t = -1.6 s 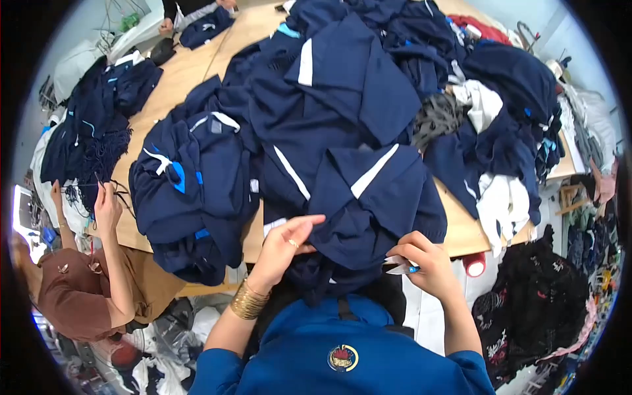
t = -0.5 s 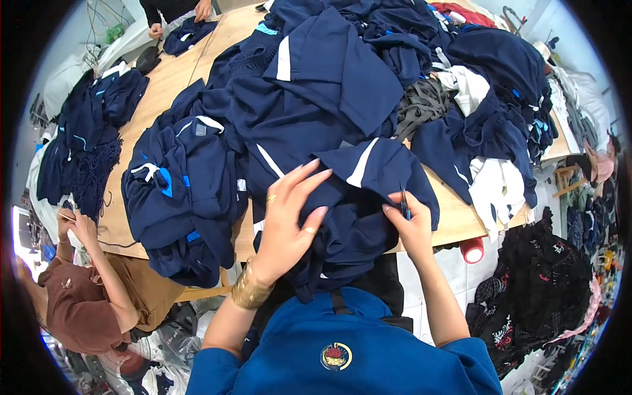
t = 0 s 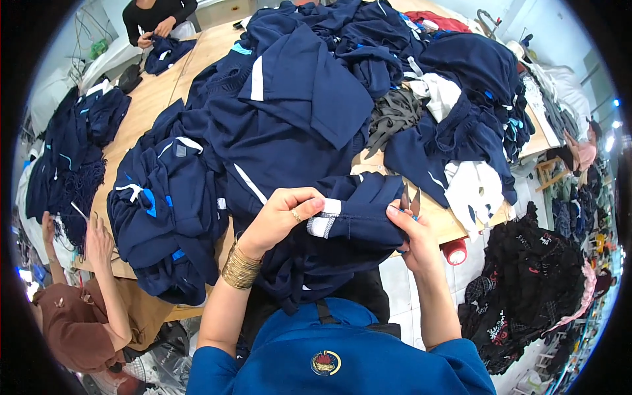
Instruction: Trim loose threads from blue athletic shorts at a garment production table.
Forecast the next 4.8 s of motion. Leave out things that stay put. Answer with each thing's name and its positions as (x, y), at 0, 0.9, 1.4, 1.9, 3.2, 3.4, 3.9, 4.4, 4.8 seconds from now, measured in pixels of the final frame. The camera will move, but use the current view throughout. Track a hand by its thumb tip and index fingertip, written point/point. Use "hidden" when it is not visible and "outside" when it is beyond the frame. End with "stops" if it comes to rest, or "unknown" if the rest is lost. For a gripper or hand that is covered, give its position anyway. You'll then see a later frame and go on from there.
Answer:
blue-handled thread snips: (411, 204) (400, 175) (353, 204) (373, 201) (360, 243) (354, 237) (353, 239) (351, 233) (382, 233)
navy athletic shorts with white stripes: (341, 227) (310, 219) (329, 236) (327, 225) (345, 215) (346, 215) (346, 214) (347, 212) (336, 221)
left hand: (322, 199)/(326, 213) (254, 152)/(267, 151) (333, 202)/(336, 210) (343, 208)/(335, 223) (329, 230)/(332, 218) (329, 232)/(332, 223) (328, 235)/(331, 225) (327, 233)/(329, 225) (311, 222)/(315, 214)
right hand: (389, 210)/(388, 210) (383, 164)/(386, 164) (342, 205)/(346, 197) (353, 204)/(357, 202) (353, 248)/(359, 234) (347, 244)/(356, 232) (347, 243)/(352, 235) (349, 237)/(353, 240) (359, 232)/(359, 227)

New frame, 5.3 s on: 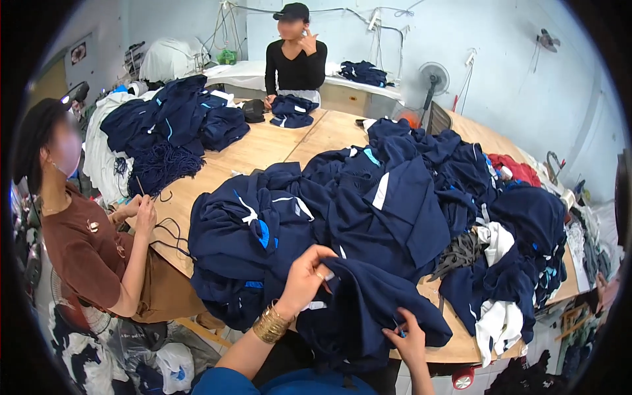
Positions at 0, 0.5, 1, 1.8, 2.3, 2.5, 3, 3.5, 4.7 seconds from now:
blue-handled thread snips: (401, 330) (503, 289) (564, 76) (489, 251) (446, 281) (412, 350) (409, 326) (477, 316) (509, 314)
navy athletic shorts with white stripes: (373, 311) (383, 312) (452, 174) (411, 283) (404, 290) (396, 308) (394, 309) (407, 305) (420, 315)
left hand: (332, 264)/(335, 257) (326, 272)/(330, 265) (328, 149)/(341, 130) (358, 270)/(363, 263) (365, 228)/(375, 223) (333, 283)/(341, 275) (325, 292)/(334, 285) (311, 283)/(315, 270) (360, 303)/(366, 278)
right hand: (385, 331)/(400, 314) (488, 286)/(492, 280) (544, 62)/(536, 56) (486, 254)/(486, 248) (449, 283)/(452, 276) (415, 351)/(415, 340) (407, 330)/(419, 314) (465, 315)/(464, 314) (486, 316)/(486, 308)

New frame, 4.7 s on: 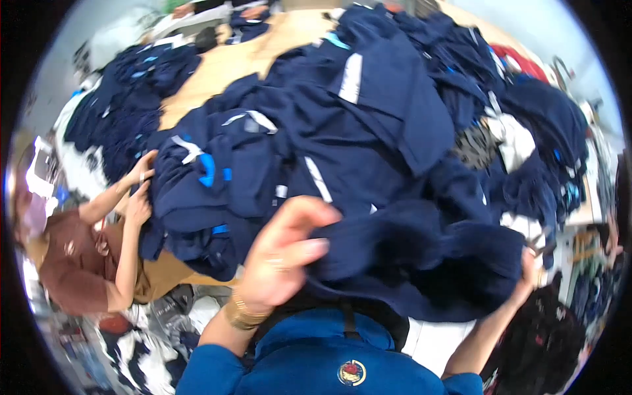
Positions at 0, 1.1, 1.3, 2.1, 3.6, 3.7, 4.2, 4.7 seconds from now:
blue-handled thread snips: (536, 249) (538, 231) (534, 242) (470, 259) (527, 262) (509, 252) (516, 235) (544, 245)
navy athletic shorts with white stripes: (420, 257) (72, 83) (70, 114) hidden hidden hidden hidden hidden
navy athletic shorts with white stripes: (390, 104) (390, 104) (390, 104) (390, 104) (407, 226) (399, 233) (417, 248) (409, 250)
left hand: (323, 250)/(331, 207) (64, 116)/(74, 93) (144, 155)/(165, 121) (343, 99)/(328, 76) (349, 193)/(360, 195) (352, 205)/(363, 208) (365, 275)/(359, 252) (313, 226)/(311, 226)
right hand: (509, 246)/(509, 234) (525, 217)/(517, 201) (520, 227)/(508, 220) (456, 250)/(446, 250) (522, 250)/(522, 245) (502, 243)/(503, 238) (487, 228)/(488, 230) (529, 234)/(532, 238)

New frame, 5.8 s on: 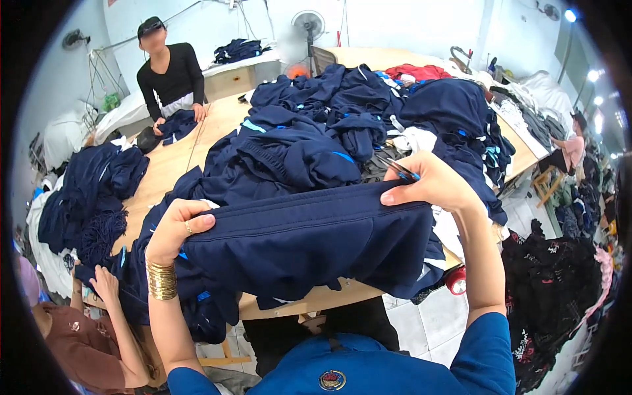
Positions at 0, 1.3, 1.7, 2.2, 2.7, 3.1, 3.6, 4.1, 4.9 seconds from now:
blue-handled thread snips: (402, 173) (456, 113) (340, 214) (514, 100) (497, 108) (371, 200) (364, 235) (336, 252) (393, 250)
navy athletic shorts with white stripes: (311, 242) (312, 230) (314, 279) (338, 230) (333, 227) (319, 264) (327, 264) (327, 270) (347, 277)
left hand: (213, 219)/(218, 224) (168, 205)/(173, 214) (299, 235)/(294, 235) (192, 206)/(189, 220) (194, 193)/(197, 203) (257, 225)/(253, 225) (303, 246)/(300, 237) (308, 268)/(306, 253) (300, 262)/(302, 256)
right hand: (383, 202)/(391, 195) (431, 129)/(438, 131) (329, 253)/(322, 231) (495, 106)/(497, 103) (474, 121)/(474, 118) (364, 205)/(371, 198) (353, 234)/(354, 229) (327, 254)/(326, 244) (396, 256)/(399, 248)

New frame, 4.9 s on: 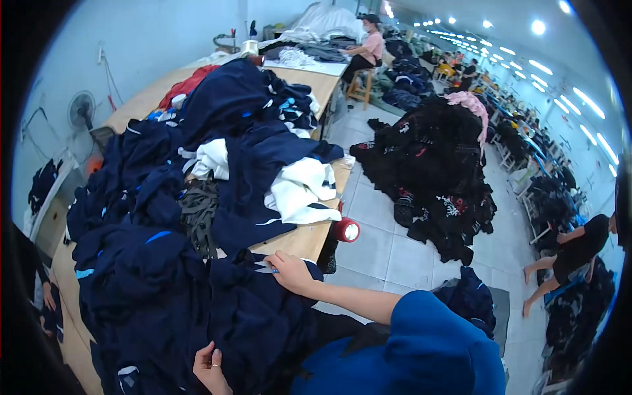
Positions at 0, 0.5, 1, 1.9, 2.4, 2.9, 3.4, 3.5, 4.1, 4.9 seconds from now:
blue-handled thread snips: (267, 268) (257, 259) (249, 261) (256, 316) (260, 309) (265, 302) (269, 294) (277, 294) (279, 335) (280, 328)
navy athletic shorts with white stripes: (259, 321) (260, 316) (260, 322) (263, 329) (221, 341) (235, 332) (262, 315) (272, 334) (243, 326) (239, 331)
left hand: (216, 350)/(212, 343) (213, 343)/(211, 342) (212, 348)/(210, 346) (238, 342)/(237, 341) (243, 335)/(241, 333) (241, 339)/(241, 342) (249, 334)/(252, 331) (236, 334)/(239, 331) (258, 352)/(254, 349) (271, 349)/(268, 346)
right hand: (274, 268)/(269, 261) (265, 260)/(263, 256) (261, 261)/(258, 256) (244, 327)/(235, 320) (236, 328)/(223, 330) (241, 330)/(229, 331) (264, 311)/(252, 296) (277, 308)/(263, 292) (283, 344)/(281, 331) (282, 337)/(283, 326)

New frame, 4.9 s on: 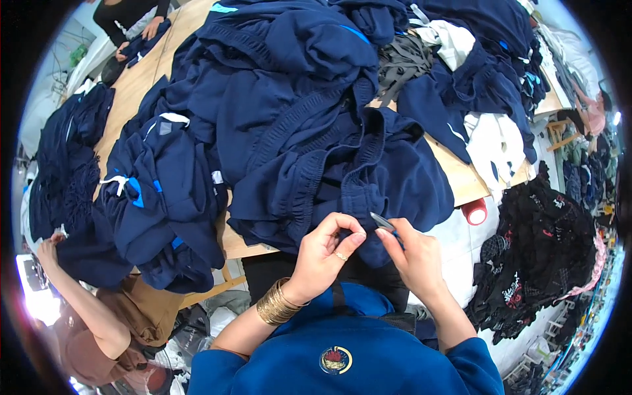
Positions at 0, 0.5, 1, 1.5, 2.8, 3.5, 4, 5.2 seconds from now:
blue-handled thread snips: (386, 226) (412, 231) (394, 198) (512, 130) (513, 191) (444, 214) (418, 243) (419, 262)
navy athletic shorts with white stripes: (351, 188) (337, 200) (358, 208) (385, 193) (427, 256) (386, 251) (389, 244) (379, 245)
left hand: (361, 237)/(359, 230) (231, 255)/(237, 270) (338, 234)/(340, 223) (440, 178)/(444, 144) (353, 262)/(369, 218) (374, 240)/(380, 236) (376, 247)/(381, 236) (391, 245)/(392, 233)
right hand: (379, 236)/(389, 228) (398, 220)/(397, 227) (383, 207)/(395, 178) (478, 159)/(469, 133) (493, 212)/(485, 191) (428, 226)/(438, 199) (415, 252)/(424, 226) (407, 243)/(406, 233)

